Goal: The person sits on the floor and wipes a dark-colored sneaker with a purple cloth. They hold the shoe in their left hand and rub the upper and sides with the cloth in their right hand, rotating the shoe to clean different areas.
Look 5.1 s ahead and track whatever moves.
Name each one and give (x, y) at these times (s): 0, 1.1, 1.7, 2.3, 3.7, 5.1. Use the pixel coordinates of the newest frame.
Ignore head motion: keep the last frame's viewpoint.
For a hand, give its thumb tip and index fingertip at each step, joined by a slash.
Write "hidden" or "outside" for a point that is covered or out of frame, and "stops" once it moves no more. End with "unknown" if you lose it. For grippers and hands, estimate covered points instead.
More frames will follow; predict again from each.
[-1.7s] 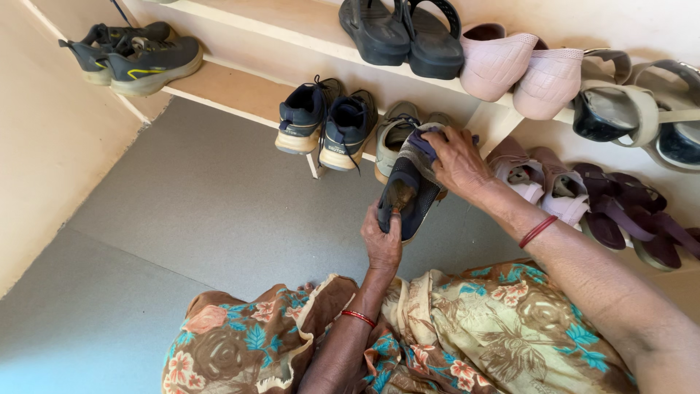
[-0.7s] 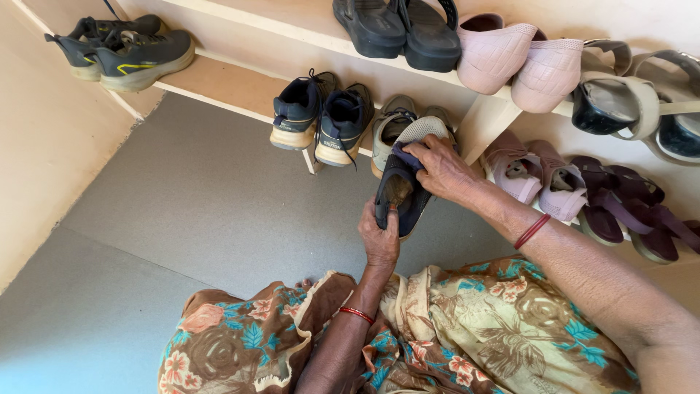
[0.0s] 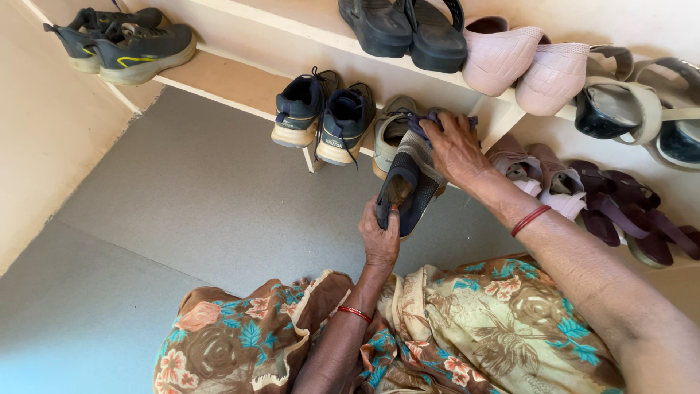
purple cloth: (431, 126) (407, 157) (429, 124) (405, 154) (419, 143) (423, 139)
right hand: (438, 149)/(422, 124) (422, 178)/(398, 154) (434, 147)/(417, 125) (421, 172)/(395, 152) (433, 164)/(412, 140) (436, 165)/(417, 139)

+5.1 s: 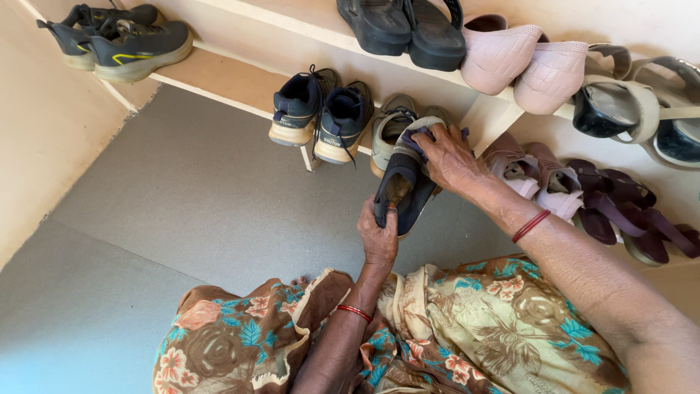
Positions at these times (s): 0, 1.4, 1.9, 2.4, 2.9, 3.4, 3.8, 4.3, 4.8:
purple cloth: (422, 138) (406, 156) (425, 126) (402, 159) (428, 120) (410, 148) (402, 163) (422, 130) (415, 141)
right hand: (435, 163)/(415, 138) (424, 175)/(401, 150) (436, 154)/(418, 124) (420, 179)/(395, 153) (435, 149)/(422, 114) (426, 172)/(407, 142) (419, 178)/(397, 156) (436, 158)/(416, 129) (430, 167)/(408, 137)

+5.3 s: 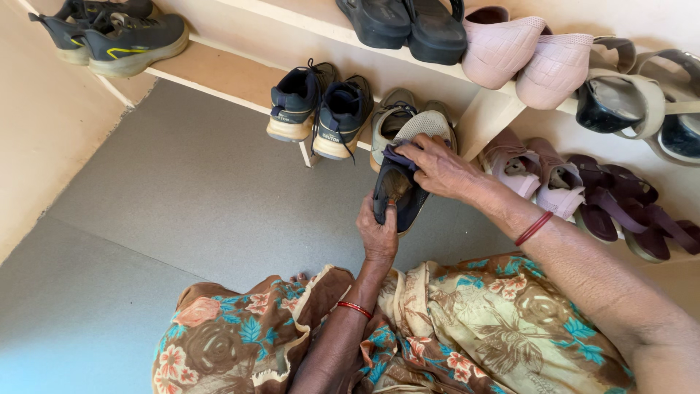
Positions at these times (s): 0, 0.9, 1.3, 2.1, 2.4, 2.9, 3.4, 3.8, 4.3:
purple cloth: (401, 154) (422, 130) (407, 147) (417, 135) (406, 147) (430, 120) (409, 147) (401, 156) (431, 121)
right hand: (421, 173)/(397, 152) (430, 155)/(411, 129) (426, 172)/(400, 146) (429, 156)/(406, 131) (426, 170)/(396, 145) (441, 146)/(422, 121) (429, 169)/(401, 144) (420, 175)/(394, 152) (438, 146)/(418, 122)

